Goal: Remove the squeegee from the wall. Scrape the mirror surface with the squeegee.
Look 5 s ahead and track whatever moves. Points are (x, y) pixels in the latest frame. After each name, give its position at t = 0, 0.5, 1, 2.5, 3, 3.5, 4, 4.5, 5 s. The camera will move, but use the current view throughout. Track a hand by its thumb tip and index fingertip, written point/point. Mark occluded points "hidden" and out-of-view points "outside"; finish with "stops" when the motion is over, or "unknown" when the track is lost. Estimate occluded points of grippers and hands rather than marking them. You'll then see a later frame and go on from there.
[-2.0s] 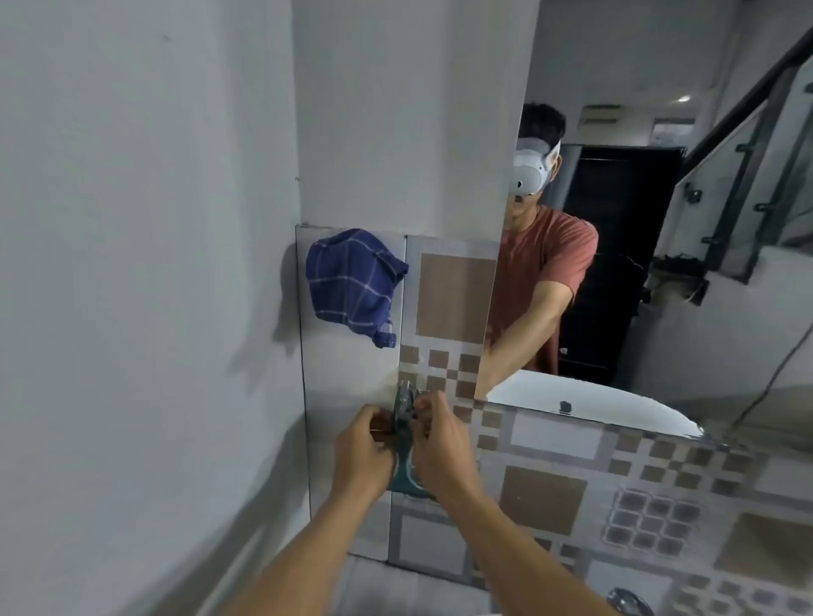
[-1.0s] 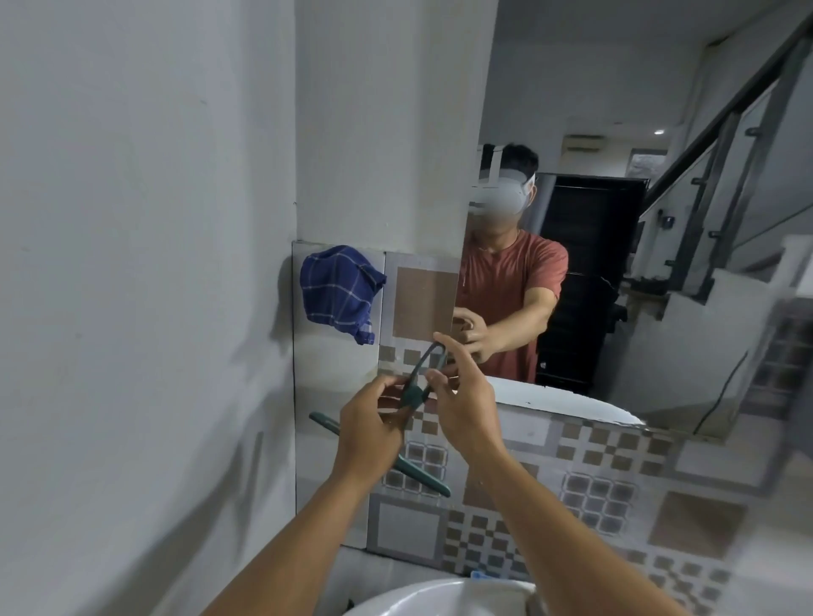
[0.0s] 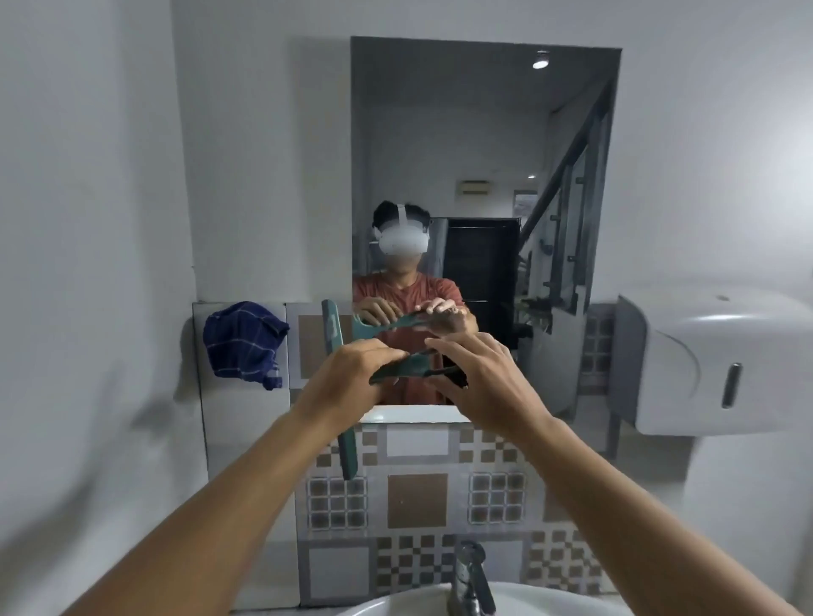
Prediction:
teal squeegee: (371, 372) (396, 268) (408, 167) (499, 125) (550, 122) (568, 129) (563, 155) (546, 180) (491, 210)
left hand: (392, 374)/(407, 348) (413, 274)/(429, 255) (406, 296)/(400, 286) (394, 333)/(410, 287) (393, 335)/(409, 288) (393, 342)/(408, 291) (393, 336)/(407, 288) (379, 358)/(393, 306) (375, 361)/(388, 309)
right hand: (429, 378)/(429, 337) (449, 279)/(445, 247) (449, 179)/(446, 150) (538, 145)/(530, 114) (592, 140)/(580, 113) (596, 168)/(595, 138) (572, 207)/(574, 178) (534, 227)/(546, 197) (461, 240)/(498, 224)

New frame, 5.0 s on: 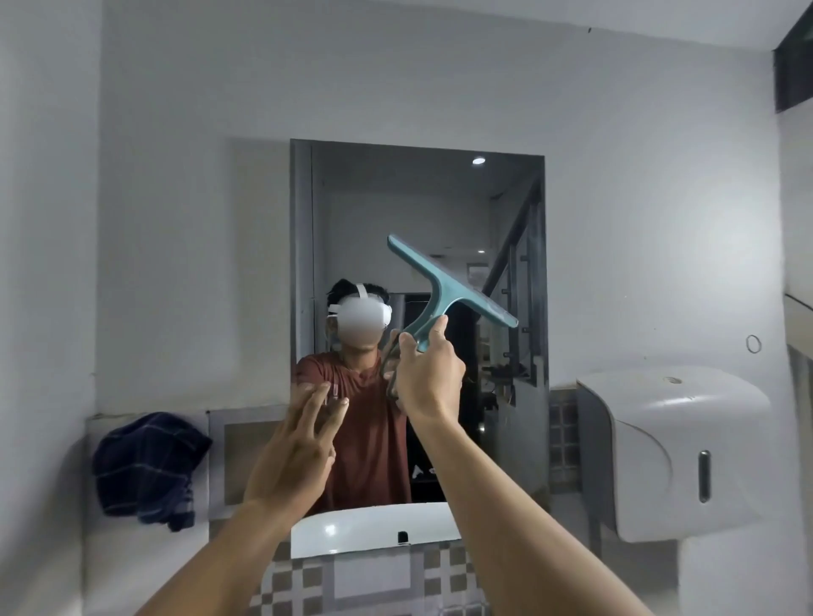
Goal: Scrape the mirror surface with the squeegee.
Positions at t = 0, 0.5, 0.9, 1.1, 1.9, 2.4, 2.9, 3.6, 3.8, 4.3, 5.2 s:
teal squeegee: (442, 298) (390, 304) (370, 312) (374, 316) (431, 325) (492, 322) (507, 341) (493, 373) (474, 383) (415, 416) (393, 432)
left hand: (321, 472)/(336, 407) (323, 478)/(332, 420) (327, 472)/(339, 405) (328, 469)/(339, 405) (335, 416)/(334, 391) (345, 361)/(348, 306) (343, 369)/(347, 312) (333, 349)/(336, 314) (326, 330)/(332, 293) (316, 320)/(329, 286) (347, 344)/(355, 292)
right hand: (412, 331)/(451, 311) (358, 344)/(399, 317) (359, 363)/(384, 323) (384, 365)/(392, 322) (492, 345)/(462, 307) (552, 353)/(521, 310) (545, 393)/(532, 346) (488, 431)/(505, 382) (444, 430)/(478, 392) (375, 467)/(415, 424) (447, 483)/(415, 426)

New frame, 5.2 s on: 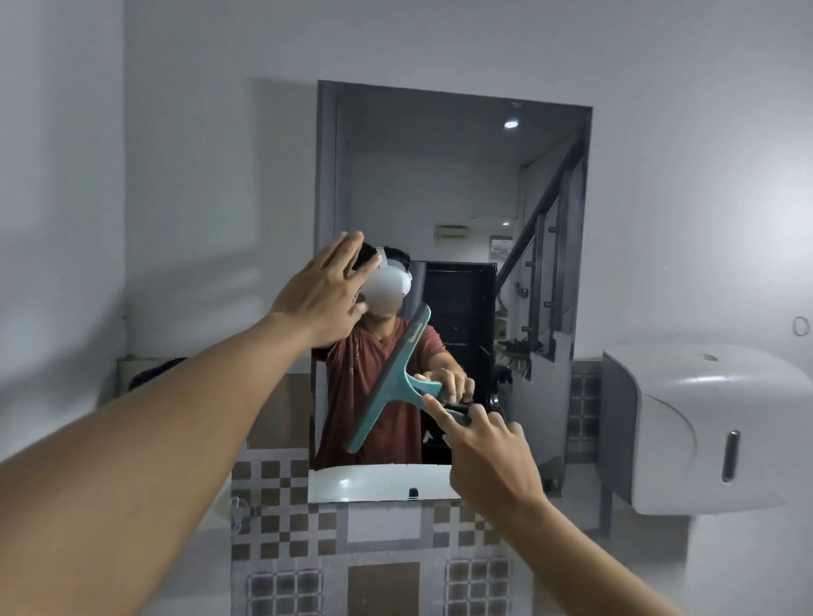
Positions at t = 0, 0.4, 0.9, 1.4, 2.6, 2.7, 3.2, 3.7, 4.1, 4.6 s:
teal squeegee: (409, 391) (452, 365) (510, 384) (525, 409) (447, 441) (419, 439) (388, 440) (419, 417) (465, 424) (496, 446)
left hand: (366, 302)/(376, 250) (366, 309)/(370, 256) (364, 313)/(373, 260) (367, 330)/(378, 279) (358, 320)/(369, 281) (355, 319)/(368, 281) (351, 318)/(357, 284) (362, 333)/(360, 282) (362, 338)/(363, 300) (359, 339)/(365, 299)
right hand: (461, 443)/(431, 387) (522, 403)/(480, 361) (561, 437)/(542, 378) (548, 472)/(552, 418) (406, 481)/(451, 444) (383, 494)/(424, 446) (390, 511)/(401, 449) (476, 453)/(440, 404) (523, 472)/(490, 416) (531, 522)/(521, 453)

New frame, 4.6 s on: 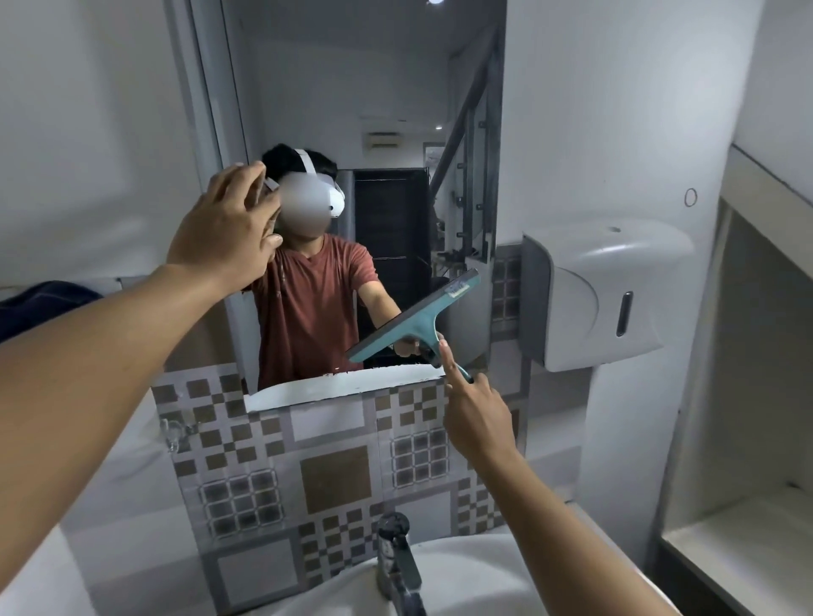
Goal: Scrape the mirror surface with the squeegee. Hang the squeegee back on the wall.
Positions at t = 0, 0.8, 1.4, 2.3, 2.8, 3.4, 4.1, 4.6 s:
teal squeegee: (427, 333) (434, 358) (393, 384) (310, 417) (316, 429) (339, 442) (291, 487) (211, 563)
left hand: (270, 240)/(270, 192) (268, 240)/(268, 192) (268, 239)/(260, 197) (279, 253)/(260, 195) (279, 265)/(259, 230) (285, 327)/(289, 285) (343, 464)/(348, 451) (241, 483)/(247, 467)
right hand: (460, 393)/(449, 335) (431, 424)/(446, 367) (357, 416)/(397, 384) (293, 487)/(322, 424) (324, 502)/(336, 433) (349, 494)/(355, 482) (364, 478)/(367, 455) (256, 422)/(254, 420)

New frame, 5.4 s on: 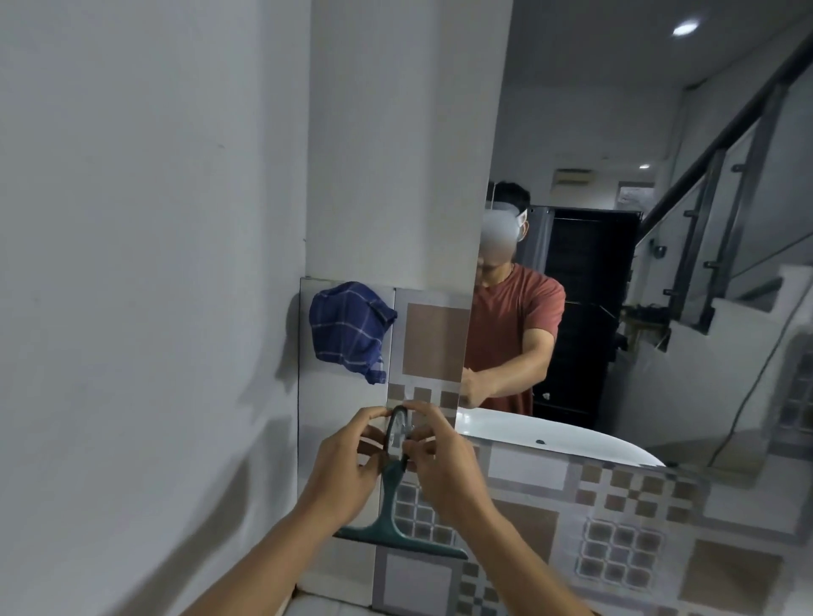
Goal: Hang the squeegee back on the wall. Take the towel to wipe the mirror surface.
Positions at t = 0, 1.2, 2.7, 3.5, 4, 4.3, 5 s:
teal squeegee: (387, 503) (384, 499) (397, 469) (397, 469) hidden hidden hidden
blue plaid towel: (351, 329) (351, 329) (357, 336) (510, 278) (633, 172) (647, 101) (571, 27)
left hand: (389, 455)/(396, 410) (379, 472)/(389, 427) (351, 301)/(345, 284) (517, 220)/(510, 219) (660, 93)/(658, 110) (554, 169)/(550, 140) (564, 261)/(547, 184)
right hand: (411, 445)/(403, 407) (401, 467)/(399, 417) (387, 306)/(380, 307) (569, 240)/(574, 227) (630, 170)/(697, 123) (654, 102)/(713, 38) (534, 23)/outside

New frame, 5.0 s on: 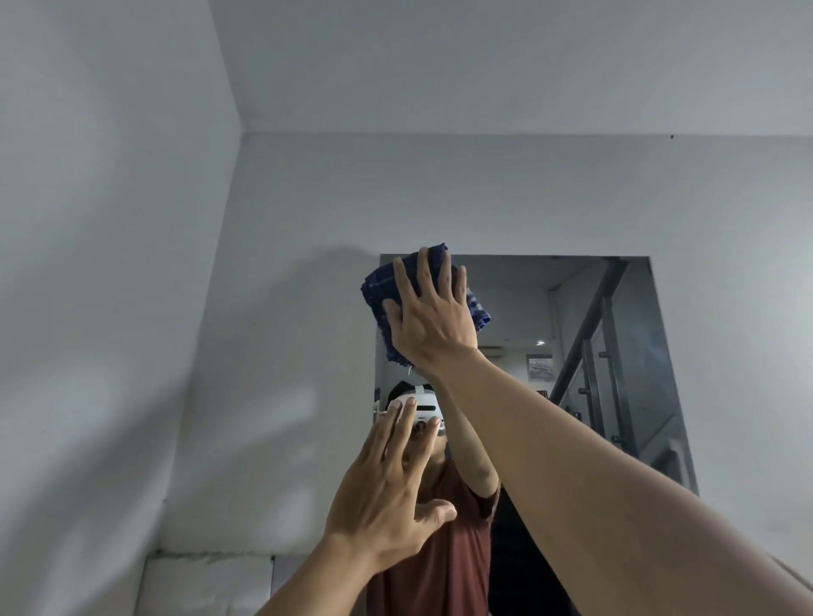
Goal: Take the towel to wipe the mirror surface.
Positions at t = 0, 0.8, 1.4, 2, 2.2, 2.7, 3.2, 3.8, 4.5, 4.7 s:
blue plaid towel: (420, 302) (483, 290) (576, 289) (617, 315) (618, 341) (527, 315) (432, 301) (437, 376) (540, 357) (577, 362)
left hand: (456, 505)/(427, 420) (458, 513)/(430, 420) (457, 510)/(430, 417) (458, 516)/(432, 416) (455, 510)/(429, 419) (445, 531)/(427, 449) (433, 568)/(422, 486) (435, 572)/(419, 491) (431, 580)/(425, 492) (429, 581)/(425, 491)
right hand: (393, 299)/(404, 260) (457, 270)/(478, 239) (560, 266)/(580, 239) (607, 292)/(633, 262) (605, 319)/(633, 291) (503, 292)/(522, 266) (392, 290)/(415, 254) (404, 383)/(405, 342) (513, 349)/(522, 311) (551, 350)/(563, 312)

